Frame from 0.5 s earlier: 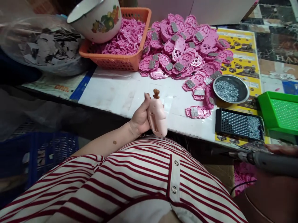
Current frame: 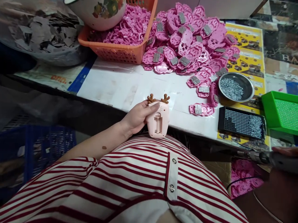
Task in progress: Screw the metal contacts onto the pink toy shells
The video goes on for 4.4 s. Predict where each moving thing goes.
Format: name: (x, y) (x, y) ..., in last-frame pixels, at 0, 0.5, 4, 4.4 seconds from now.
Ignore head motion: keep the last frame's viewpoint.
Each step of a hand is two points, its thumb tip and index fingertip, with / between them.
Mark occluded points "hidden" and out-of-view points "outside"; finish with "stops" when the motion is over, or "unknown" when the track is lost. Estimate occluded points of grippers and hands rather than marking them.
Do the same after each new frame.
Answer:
pale pink reindeer toy phone: (158, 119) (172, 124) (153, 102) (150, 98)
left hand: (162, 103)/(159, 103) (179, 115)/(177, 112) (151, 91)/(151, 89) (145, 88)/(147, 86)

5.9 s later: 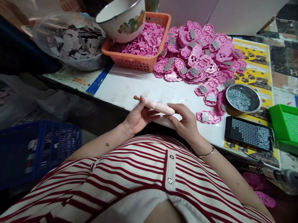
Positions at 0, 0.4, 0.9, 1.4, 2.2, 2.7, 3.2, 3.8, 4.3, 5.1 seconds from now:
pale pink reindeer toy phone: (157, 107) (155, 109) (152, 110) (147, 95) (153, 107) (153, 107) (144, 99) (93, 135) outside hidden
left hand: (142, 92)/(154, 100) (140, 96)/(158, 104) (143, 100)/(156, 104) (127, 94)/(147, 99) (142, 104)/(144, 96) (140, 101)/(145, 107) (142, 95)/(144, 94) (90, 130)/(94, 130) (29, 127)/(39, 127) (123, 116)/(129, 116)
right hand: (164, 115)/(167, 105) (159, 117)/(161, 105) (148, 121)/(147, 106) (153, 101)/(154, 95) (167, 98)/(162, 108) (159, 115)/(159, 104) (155, 102)/(155, 100) (141, 109)/(146, 106) unknown

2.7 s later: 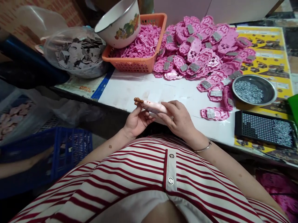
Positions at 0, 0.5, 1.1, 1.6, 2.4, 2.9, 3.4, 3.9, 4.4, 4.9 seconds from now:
pale pink reindeer toy phone: (154, 107) (143, 99) (101, 138) (11, 147) hidden hidden hidden hidden hidden hidden
left hand: (141, 102)/(146, 108) (141, 95)/(144, 95) (98, 133)/(102, 134) (47, 134)/(55, 133) (126, 119)/(133, 118) (160, 54)/(159, 53) (183, 78)/(185, 71) (200, 78)/(197, 60) (190, 86)/(188, 70) (204, 77)/(201, 59)
right hand: (160, 114)/(160, 104) (155, 101)/(156, 99) (143, 110)/(148, 107) unknown

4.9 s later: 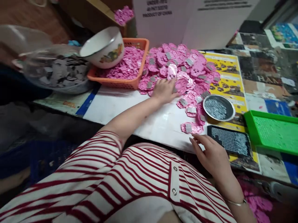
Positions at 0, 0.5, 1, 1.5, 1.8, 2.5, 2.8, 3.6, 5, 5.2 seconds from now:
grey electric screwdriver: (282, 191) (282, 191) (282, 191) (282, 191) (282, 191) (282, 191) (282, 191) (282, 191) outside (290, 164)
pink toy shell with metal contact: (191, 128) (189, 126) (178, 118) (179, 118) (177, 118) (177, 133) (178, 132) (176, 133) (191, 139) (191, 139)
left hand: (179, 94)/(176, 79) (166, 119)/(166, 99) (161, 106)/(155, 85) (166, 110)/(170, 108) (171, 109)/(176, 109) (167, 128)/(170, 128) (168, 134)/(171, 136) (171, 136)/(175, 133) (195, 145)/(191, 140) (195, 147)/(191, 141)
right hand: (191, 140)/(191, 135) (181, 133)/(185, 131) (180, 129)/(180, 119) (183, 138)/(182, 132) (180, 127)/(180, 120) (186, 139)/(181, 131) (180, 135)/(179, 132) (192, 144)/(193, 141) outside (267, 150)/(269, 142)

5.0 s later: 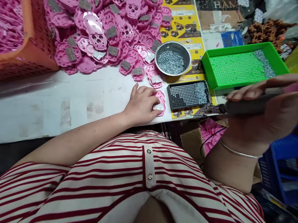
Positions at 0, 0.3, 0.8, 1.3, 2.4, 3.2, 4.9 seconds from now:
grey electric screwdriver: (254, 105) (246, 87) (238, 87) (227, 98) (225, 97) (219, 92) (220, 79)
left hand: (162, 109)/(158, 105) (162, 111)/(159, 106) (164, 105)/(168, 98) (169, 111)/(168, 111) (160, 107)/(160, 101) (163, 108)/(164, 102) (165, 106)/(164, 104)
right hand: (283, 88)/(267, 80) (221, 78)/(225, 69) (221, 70)/(222, 75) unknown

